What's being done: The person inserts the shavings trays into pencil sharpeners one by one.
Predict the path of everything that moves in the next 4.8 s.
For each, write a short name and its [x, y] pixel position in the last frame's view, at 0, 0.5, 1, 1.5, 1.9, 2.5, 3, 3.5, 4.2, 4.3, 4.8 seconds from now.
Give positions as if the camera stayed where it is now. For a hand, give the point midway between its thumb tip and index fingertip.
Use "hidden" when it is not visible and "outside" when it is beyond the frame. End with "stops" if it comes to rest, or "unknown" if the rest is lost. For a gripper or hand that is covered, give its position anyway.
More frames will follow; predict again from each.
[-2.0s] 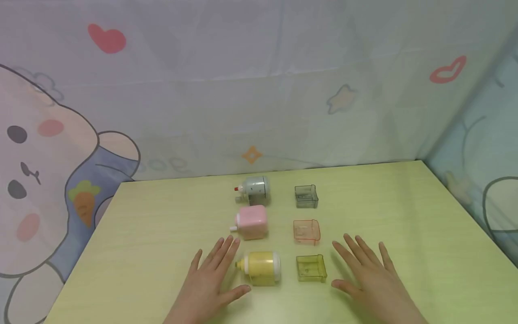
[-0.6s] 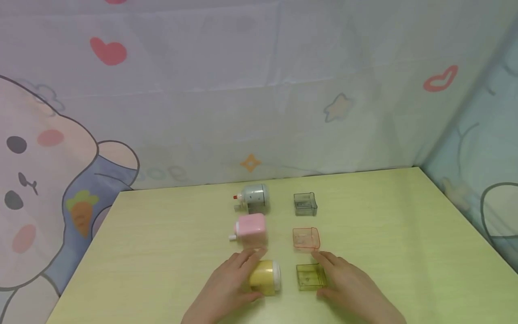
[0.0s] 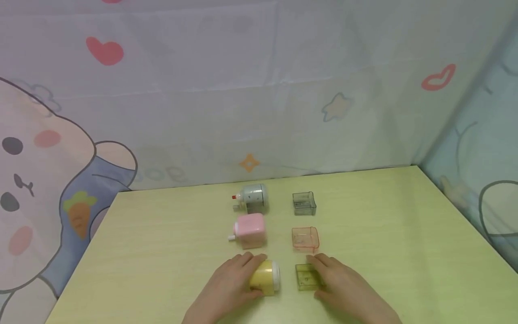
yellow pencil sharpener: [263, 276] [263, 277] [265, 276] [268, 275] [271, 275] [275, 275] [278, 275] stops
clear yellow shavings tray: [309, 276] [309, 277] [308, 277] [306, 277] [304, 277] [302, 277] [302, 277] [302, 277] stops
left hand: [271, 266] [270, 267] [272, 266] [274, 265] [277, 265] [282, 265] stops
right hand: [314, 265] [316, 269] [314, 270] [313, 271] [311, 271] [308, 273] [306, 272] [307, 272] [300, 275] stops

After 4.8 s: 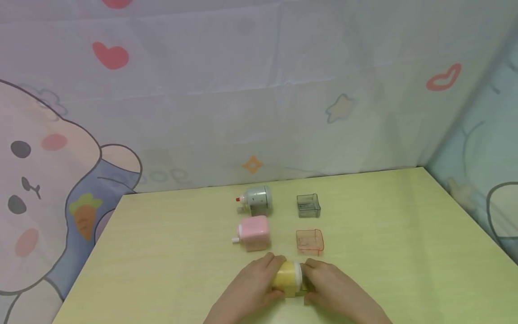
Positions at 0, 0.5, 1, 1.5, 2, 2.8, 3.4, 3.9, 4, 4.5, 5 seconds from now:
right hand: [305, 278] [304, 277] [301, 276] [299, 274] [298, 274] [299, 270] [296, 269] [294, 271] [294, 271] [293, 270] [298, 266]

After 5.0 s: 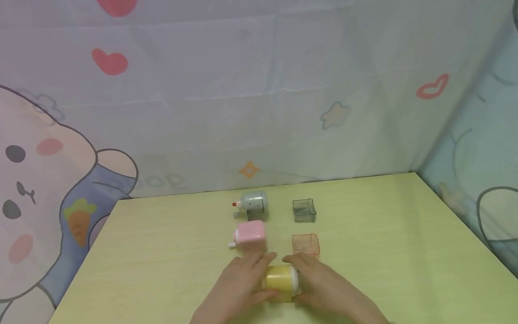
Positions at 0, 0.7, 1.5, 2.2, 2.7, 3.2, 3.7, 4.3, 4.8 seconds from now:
left hand: [283, 266] [264, 243] [259, 236] [260, 229] [260, 228] [259, 228] [259, 230] [262, 231] [267, 232]
right hand: [294, 270] [301, 255] [311, 246] [314, 240] [313, 237] stops

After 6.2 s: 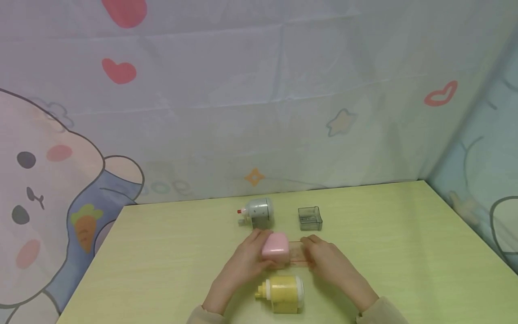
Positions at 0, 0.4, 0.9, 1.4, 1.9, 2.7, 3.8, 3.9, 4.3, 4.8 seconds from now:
right hand: [310, 244] [310, 244] [308, 245] [307, 245] [302, 247] [303, 244] [302, 249] stops

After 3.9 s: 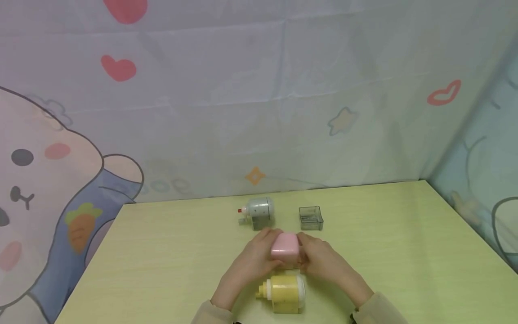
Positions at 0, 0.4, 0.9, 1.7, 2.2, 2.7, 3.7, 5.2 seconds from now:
right hand: [303, 249] [302, 247] [301, 247] [300, 247] [299, 247] [297, 247] [291, 245] [296, 242]

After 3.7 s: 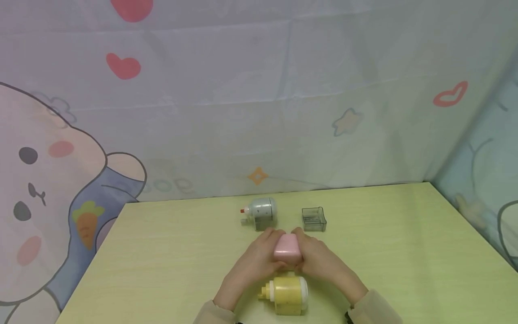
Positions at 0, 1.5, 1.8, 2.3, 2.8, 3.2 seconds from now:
left hand: [292, 243] [292, 241] [286, 238] [280, 223] [269, 215] [265, 214]
right hand: [294, 246] [299, 243] [307, 238] [308, 233] [308, 228] [310, 224]

